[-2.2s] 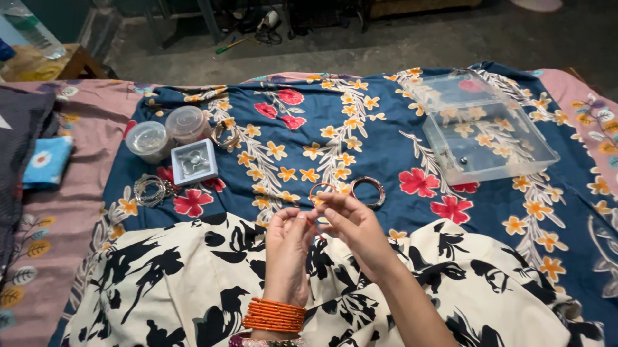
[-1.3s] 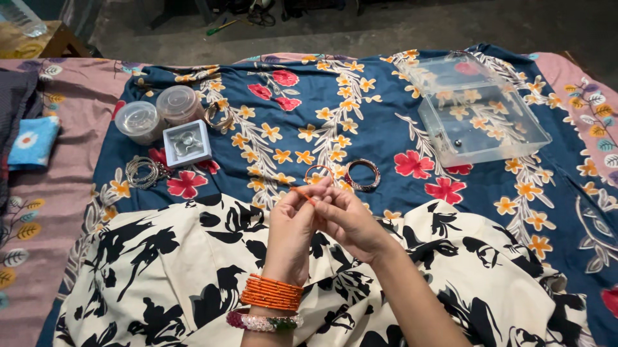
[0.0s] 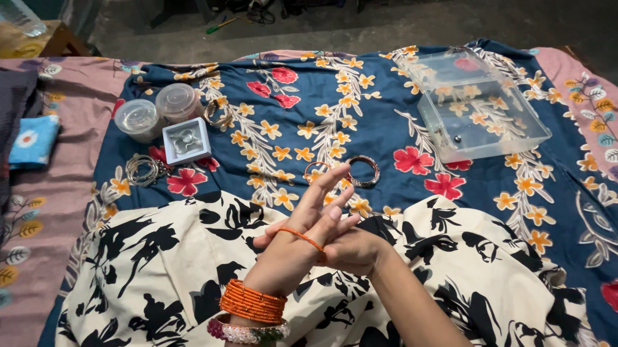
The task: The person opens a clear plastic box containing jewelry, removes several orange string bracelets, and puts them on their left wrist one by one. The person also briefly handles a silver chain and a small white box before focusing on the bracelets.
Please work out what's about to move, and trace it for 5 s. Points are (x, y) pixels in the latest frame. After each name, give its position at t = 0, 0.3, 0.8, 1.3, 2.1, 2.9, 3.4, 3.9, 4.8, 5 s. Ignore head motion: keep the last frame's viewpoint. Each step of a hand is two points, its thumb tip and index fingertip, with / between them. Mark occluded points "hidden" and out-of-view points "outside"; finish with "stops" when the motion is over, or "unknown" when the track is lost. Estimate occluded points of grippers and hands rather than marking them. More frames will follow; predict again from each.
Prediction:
thin orange bangle: (300, 241) (291, 259) (271, 286) hidden hidden hidden hidden hidden hidden hidden
thin orange bangle: (318, 173) (318, 173) (318, 173) (318, 173) (318, 173) (318, 173) (315, 193) (301, 188) (291, 197) (294, 200)
left hand: (338, 208)/(341, 168) (336, 205)/(341, 170) (311, 184)/(313, 162) (282, 174)/(289, 151) (275, 176)/(281, 156) (262, 178)/(269, 162) (269, 181)/(276, 168) (293, 183)/(293, 180) (286, 195)/(318, 174) (299, 199)/(319, 173)
right hand: (335, 254)/(270, 234) (322, 273)/(268, 244) (300, 292)/(250, 273) (309, 340)/(241, 295) (295, 322)/(254, 288) (306, 221)/(317, 195) (302, 196)/(301, 187) (306, 197)/(304, 187) (310, 210)/(306, 210) (315, 206)/(307, 213)

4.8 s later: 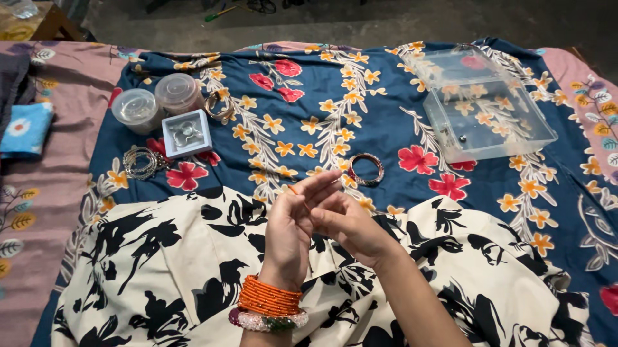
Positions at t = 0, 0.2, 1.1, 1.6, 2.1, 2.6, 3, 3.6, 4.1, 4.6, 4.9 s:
thin orange bangle: (300, 197) (302, 199) (307, 242) (306, 238) (320, 242) (326, 249) (317, 287) hidden hidden hidden hidden
left hand: (296, 195)/(329, 174) (308, 199)/(329, 173) (355, 212)/(352, 170) (344, 203)/(336, 160) (356, 203)/(351, 165) (363, 204)/(359, 166) (383, 214)/(388, 177) (316, 180)/(318, 162) (292, 178)/(298, 160) (291, 180)/(299, 166) (269, 181)/(281, 169)
right hand: (319, 210)/(314, 210) (324, 206)/(314, 212) (326, 254)/(297, 238) (339, 250)/(291, 232) (354, 255)/(284, 235) (362, 258)/(288, 235) (361, 294)/(286, 257) (322, 332)/(257, 285) outside/(258, 329) outside/(234, 304) outside/(246, 302)

